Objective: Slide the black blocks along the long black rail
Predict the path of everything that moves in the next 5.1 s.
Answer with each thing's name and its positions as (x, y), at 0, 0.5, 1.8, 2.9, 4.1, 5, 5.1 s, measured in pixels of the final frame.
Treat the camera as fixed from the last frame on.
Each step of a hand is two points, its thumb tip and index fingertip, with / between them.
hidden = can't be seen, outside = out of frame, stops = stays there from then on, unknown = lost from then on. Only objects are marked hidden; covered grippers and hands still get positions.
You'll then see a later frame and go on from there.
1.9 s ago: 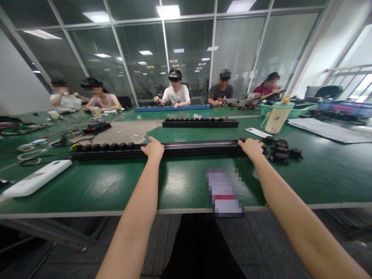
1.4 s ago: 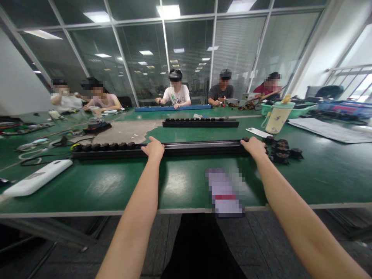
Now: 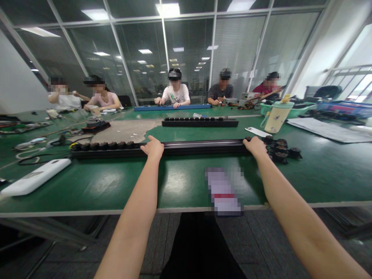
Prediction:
black plastic block: (248, 139) (249, 138) (252, 140) (257, 138) (266, 140) hidden hidden
right hand: (244, 140)/(252, 141) (244, 141)/(251, 142) (248, 140)/(254, 142) (252, 140)/(259, 141) (258, 144)/(264, 144) (241, 140)/(241, 142) (240, 140)/(241, 143)

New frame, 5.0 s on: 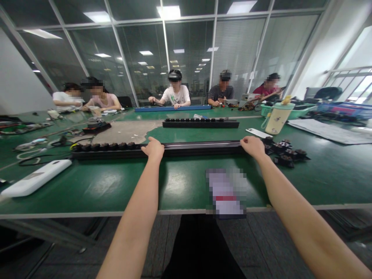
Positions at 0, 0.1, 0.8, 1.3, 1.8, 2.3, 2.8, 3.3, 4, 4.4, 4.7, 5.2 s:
left hand: (162, 146)/(152, 139) (162, 146)/(152, 140) (156, 139)/(153, 143) (157, 140)/(154, 143) (157, 140)/(152, 142) (151, 139)/(153, 146) (157, 143)/(156, 147) (158, 143)/(157, 147) (158, 143)/(156, 146) (159, 143)/(157, 147) (159, 143)/(157, 146) (161, 142)/(160, 147)

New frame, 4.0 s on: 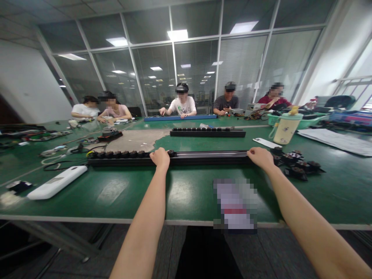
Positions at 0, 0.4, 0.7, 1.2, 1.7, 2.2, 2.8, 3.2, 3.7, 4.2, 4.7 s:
left hand: (166, 151)/(165, 154) (167, 151)/(165, 155) (167, 151)/(166, 154) (169, 150)/(168, 155) (170, 150)/(168, 155) (171, 151)/(170, 155) (173, 152)/(173, 156) stops

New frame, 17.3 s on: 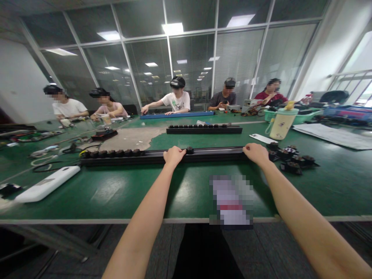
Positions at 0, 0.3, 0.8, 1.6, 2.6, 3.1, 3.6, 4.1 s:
left hand: (186, 150)/(183, 155) (186, 150)/(183, 156) (187, 150)/(183, 155) (189, 150)/(183, 156) (186, 146)/(187, 148) (190, 147)/(190, 151) stops

